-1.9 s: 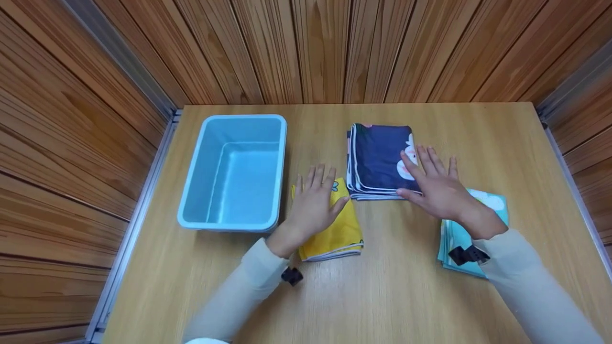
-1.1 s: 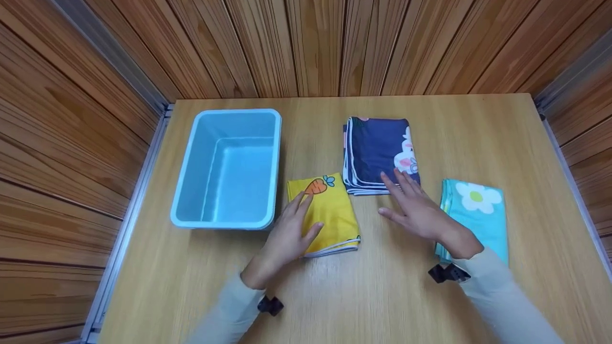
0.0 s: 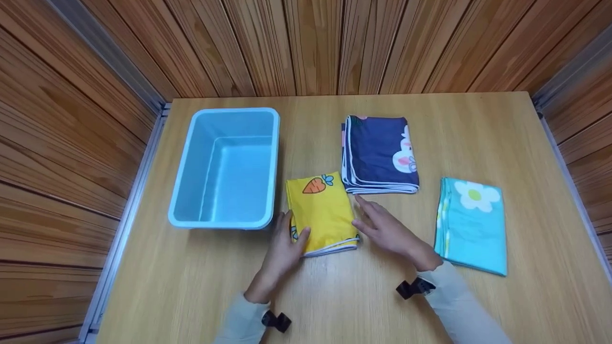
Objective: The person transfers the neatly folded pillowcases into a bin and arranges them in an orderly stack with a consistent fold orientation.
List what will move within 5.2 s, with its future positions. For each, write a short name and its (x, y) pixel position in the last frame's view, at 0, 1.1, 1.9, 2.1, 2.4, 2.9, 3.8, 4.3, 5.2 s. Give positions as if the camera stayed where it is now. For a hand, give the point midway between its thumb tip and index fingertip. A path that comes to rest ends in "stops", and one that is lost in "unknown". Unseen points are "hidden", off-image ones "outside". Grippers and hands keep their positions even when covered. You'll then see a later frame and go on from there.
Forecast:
right hand: (359, 209) (350, 210) (346, 209) (346, 209) (344, 209) (337, 214) stops

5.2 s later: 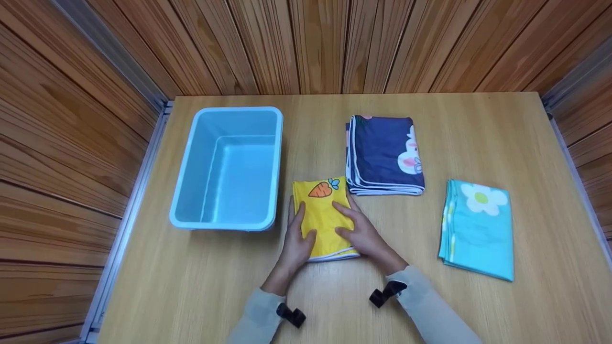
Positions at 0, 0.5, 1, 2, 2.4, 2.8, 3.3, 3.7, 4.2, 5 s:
yellow folded pillowcase with carrot print: (325, 219) (326, 216) (327, 215) (332, 209) (332, 207) (333, 205) (332, 199) (329, 196) (323, 194) (308, 191)
left hand: (313, 214) (314, 212) (314, 210) (318, 202) (318, 199) (318, 196) (317, 191) (314, 186) (308, 185) (293, 180)
right hand: (339, 215) (341, 213) (343, 211) (348, 206) (348, 204) (350, 200) (349, 195) (346, 193) (341, 190) (326, 186)

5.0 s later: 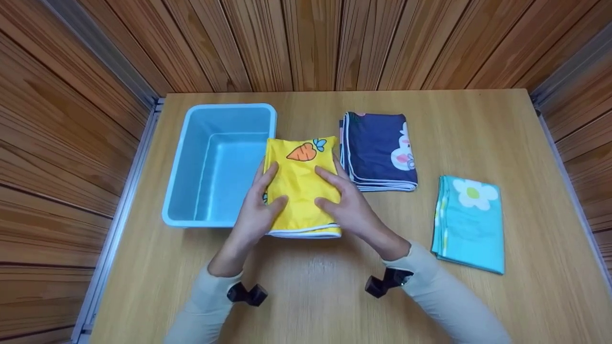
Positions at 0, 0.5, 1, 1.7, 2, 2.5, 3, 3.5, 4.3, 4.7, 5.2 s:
yellow folded pillowcase with carrot print: (302, 187) (297, 185) (292, 183) (280, 178) (274, 177) (266, 173) (258, 169) (248, 167) (232, 166) (225, 165) (224, 167)
left hand: (287, 177) (281, 175) (277, 173) (264, 168) (260, 166) (253, 164) (243, 160) (231, 158) (214, 158) (210, 156) (207, 157)
right hand: (320, 183) (315, 179) (311, 177) (299, 172) (295, 170) (287, 166) (279, 161) (269, 160) (254, 161) (248, 161) (248, 163)

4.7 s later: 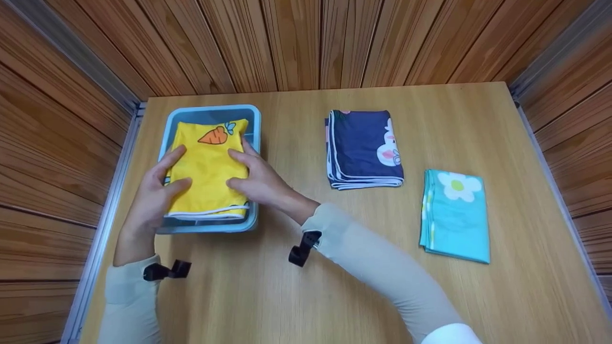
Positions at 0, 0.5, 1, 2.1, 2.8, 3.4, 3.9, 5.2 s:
yellow folded pillowcase with carrot print: (208, 169) (208, 171) (207, 171) (227, 185) stops
left hand: (193, 160) (190, 161) (189, 161) (183, 154) (195, 155) (219, 163) (240, 165) (285, 154)
right hand: (233, 164) (232, 166) (231, 164) (244, 158) (249, 159) (259, 166) (272, 163) (311, 152)

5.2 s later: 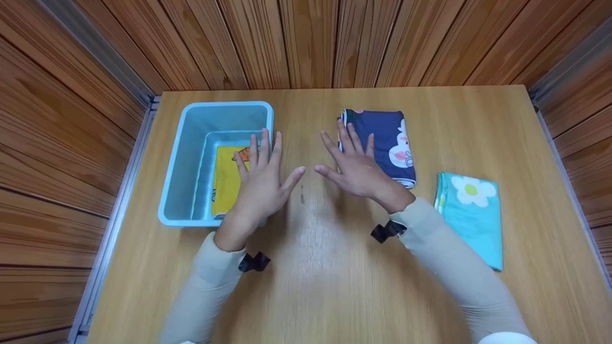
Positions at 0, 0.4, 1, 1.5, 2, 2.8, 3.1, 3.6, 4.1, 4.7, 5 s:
left hand: (298, 151) (309, 155) (330, 157) (331, 150) (342, 147) (353, 149) (353, 154) (351, 159) (351, 156) (349, 153) (350, 150)
right hand: (323, 151) (333, 147) (352, 142) (373, 135) (388, 134) (397, 141) (397, 144) (408, 145) (410, 146) (406, 150) (405, 148)

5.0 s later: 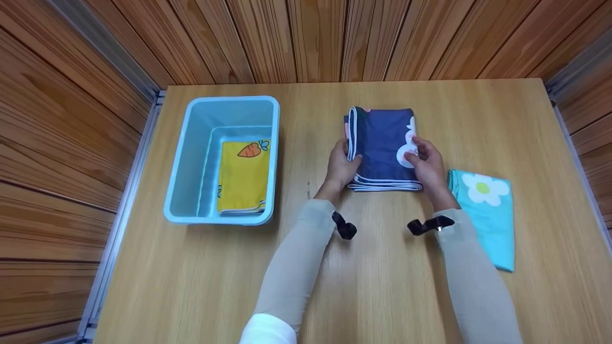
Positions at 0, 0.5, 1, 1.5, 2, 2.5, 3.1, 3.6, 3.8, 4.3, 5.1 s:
left hand: (358, 146) (362, 146) (361, 143) (372, 146) (365, 151) (365, 152) (365, 155) (365, 155) (365, 153) (366, 154) (369, 147)
right hand: (415, 144) (414, 144) (406, 150) (402, 152) (402, 153) (401, 157) (400, 159) (401, 158) (400, 156) (403, 155) (407, 150)

